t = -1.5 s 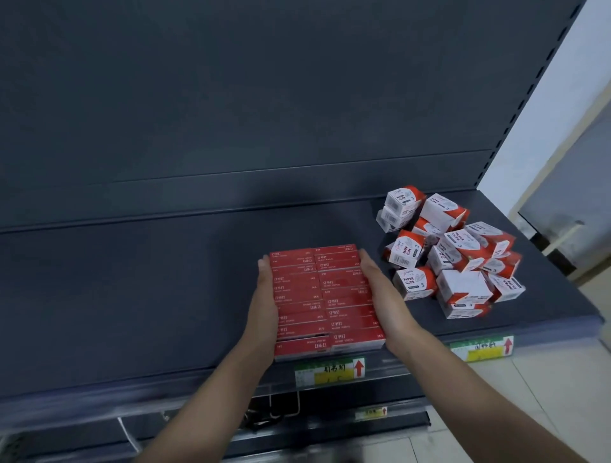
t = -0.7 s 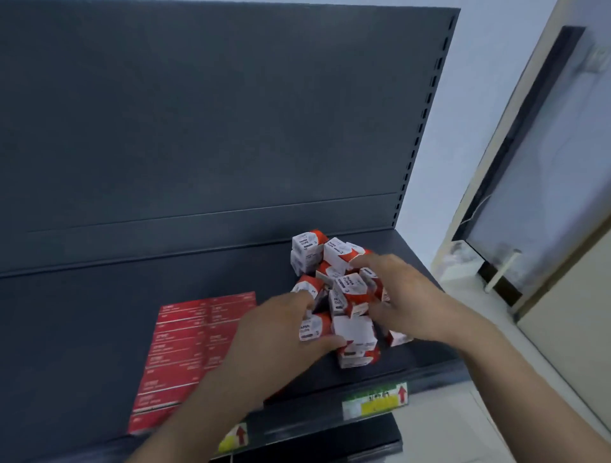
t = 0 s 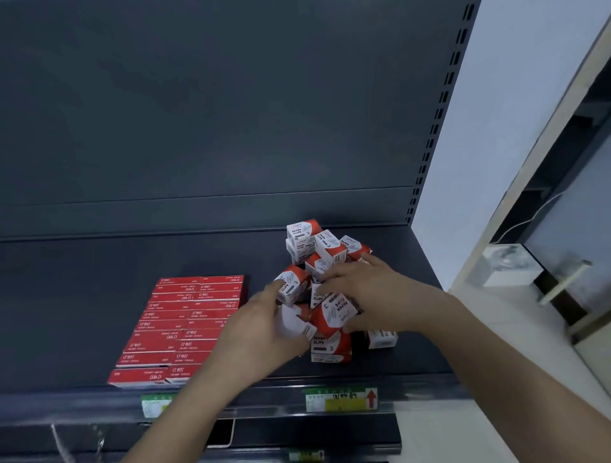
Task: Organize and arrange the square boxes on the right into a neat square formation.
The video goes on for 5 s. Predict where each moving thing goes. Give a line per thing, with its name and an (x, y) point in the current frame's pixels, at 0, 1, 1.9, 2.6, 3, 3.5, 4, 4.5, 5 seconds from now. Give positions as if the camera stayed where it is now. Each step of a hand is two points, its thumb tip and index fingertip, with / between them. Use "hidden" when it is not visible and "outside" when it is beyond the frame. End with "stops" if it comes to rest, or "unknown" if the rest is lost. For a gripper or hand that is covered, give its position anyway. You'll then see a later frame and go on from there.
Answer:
paper clip box: (294, 323) (285, 351) (291, 373) stops
paper clip box: (334, 313) (329, 332) (348, 338) (390, 348) (386, 357) (381, 359) (391, 350) (399, 359) (385, 359)
paper clip box: hidden (290, 315) (290, 318) (278, 301) (293, 340) (296, 355) (296, 334) (294, 346) (292, 346)
left hand: (311, 332)/(295, 278) (313, 374)/(274, 362) (303, 318)/(283, 297) (293, 305)/(273, 270) (317, 367)/(317, 301) (311, 385)/(316, 321) (311, 323)/(310, 282) (323, 384)/(300, 306) (324, 384)/(304, 294)
right hand: (332, 325)/(308, 282) (316, 353)/(314, 303) (337, 361)/(327, 311) (384, 372)/(375, 327) (381, 372)/(371, 333) (374, 374)/(368, 333) (373, 360)/(385, 317) (368, 362)/(385, 319) (369, 367)/(370, 319)

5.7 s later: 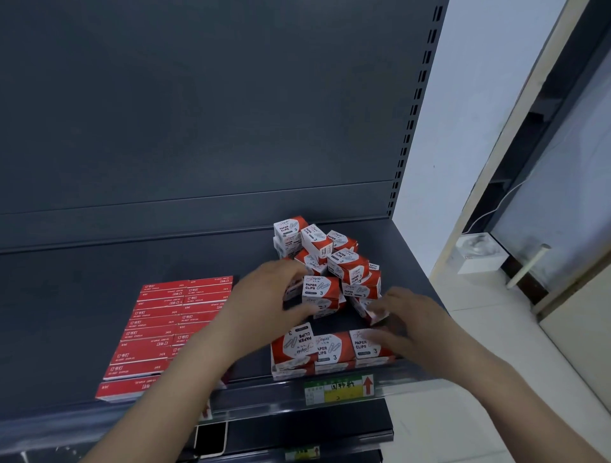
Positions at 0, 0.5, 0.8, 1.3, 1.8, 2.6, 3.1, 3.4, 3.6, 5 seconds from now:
paper clip box: (321, 289) (325, 291) (333, 281) (334, 344) stops
paper clip box: (347, 265) (353, 261) (391, 277) (376, 337) stops
paper clip box: (280, 276) (280, 276) (280, 276) (280, 276) (280, 276) (285, 273) (281, 310) (282, 317) (288, 318) (286, 324)
paper clip box: (290, 288) (290, 288) (290, 288) (290, 288) (290, 288) (290, 288) (290, 288) (290, 288) (290, 288) (280, 307)
paper clip box: (363, 285) (363, 285) (363, 285) (363, 285) (363, 285) (361, 279) (328, 289) (325, 293) (322, 302) (330, 306)
left hand: (325, 304)/(318, 265) (333, 301)/(320, 273) (352, 296)/(332, 269) (355, 365)/(347, 318) (337, 378)/(332, 315) (297, 286)/(283, 256) (291, 318)/(287, 297) (282, 317)/(285, 299) (282, 323)/(288, 309) (277, 316)/(282, 294)
right hand: (357, 332)/(356, 299) (339, 262)/(353, 239) (385, 293)/(386, 260) (372, 357)/(360, 316) (366, 358)/(357, 314) (351, 292)/(356, 261) (323, 304)/(316, 276) (321, 307)/(317, 281) (320, 318)/(316, 291) (371, 300)/(361, 291)

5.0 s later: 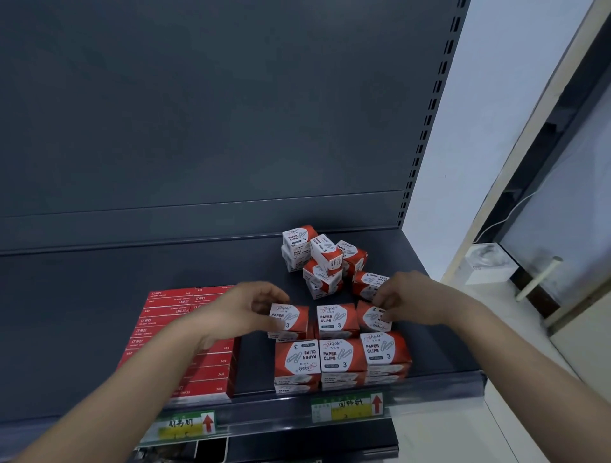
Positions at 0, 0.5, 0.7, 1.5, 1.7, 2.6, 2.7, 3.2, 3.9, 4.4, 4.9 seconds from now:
paper clip box: (288, 320) (300, 323) stops
paper clip box: (370, 284) (370, 284) (370, 284) (379, 287) (380, 303) (383, 318) stops
paper clip box: (326, 252) (326, 252) (326, 252) (318, 244) (302, 264) (286, 291) (286, 293) (286, 297) (294, 306) (294, 306) hidden
paper clip box: (322, 274) (322, 274) (322, 274) (322, 274) (322, 274) (318, 270) (316, 269) (340, 290) (332, 300) stops
paper clip box: (351, 255) (351, 255) (351, 255) (351, 255) (351, 255) (351, 255) (351, 255) (351, 255) (344, 253) (374, 287) (368, 300)
paper clip box: (299, 237) (299, 237) (299, 237) (299, 237) (299, 237) (299, 237) (299, 237) (299, 237) (300, 236) (296, 258) (294, 293)
left hand: (284, 328)/(290, 305) (303, 328)/(309, 320) (305, 325)/(312, 321) (344, 255)/(323, 231) (323, 273)/(310, 253) (309, 299)/(274, 273) (306, 301)/(275, 283) (285, 307)/(284, 281) (306, 238)/(288, 215) (312, 264)/(299, 246) (308, 304)/(303, 279)
right hand: (381, 314)/(371, 304) (377, 311)/(353, 303) (373, 313)/(356, 312) (375, 285)/(377, 284) (376, 297)/(379, 292) (314, 265)/(329, 253) (306, 268)/(323, 254) (332, 297)/(335, 285) (332, 256)/(346, 230) (370, 292)/(363, 282) (347, 268)/(344, 265)

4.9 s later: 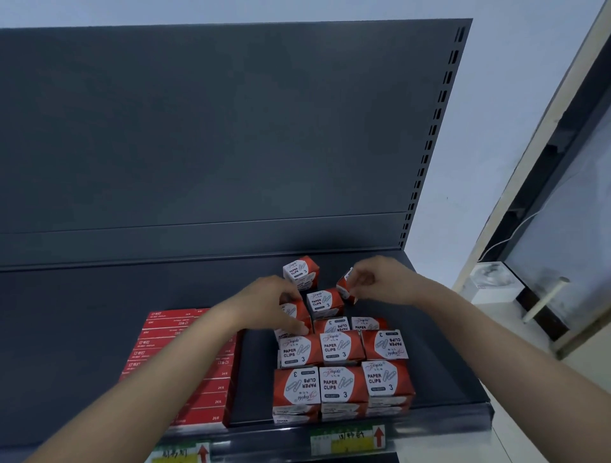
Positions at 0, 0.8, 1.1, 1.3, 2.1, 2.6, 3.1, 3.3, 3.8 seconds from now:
paper clip box: (325, 303) (332, 306) (334, 320) stops
paper clip box: (347, 284) (349, 285) (350, 285) (350, 285) (373, 313) (376, 318) stops
paper clip box: (301, 270) (304, 268) (304, 268) (305, 261) (289, 282) (288, 299) (292, 306) hidden hidden
paper clip box: (305, 284) (305, 284) (305, 284) (305, 284) (305, 284) (300, 274) (291, 281) (292, 300) (296, 301)
left hand: (309, 328)/(304, 301) (313, 273)/(289, 246) (311, 287)/(296, 269) (313, 276)/(298, 266) (296, 295)/(293, 283) (292, 309)/(289, 302) (269, 276)/(278, 279) (273, 275)/(279, 282) (267, 291)/(297, 308)
right hand: (349, 291)/(346, 288) (332, 315)/(323, 294) (343, 286)/(335, 283) (352, 277)/(357, 252) (368, 323)/(369, 307) (311, 280)/(303, 254) (296, 290)/(290, 273) (292, 297)/(287, 288) (385, 241)/(375, 236)

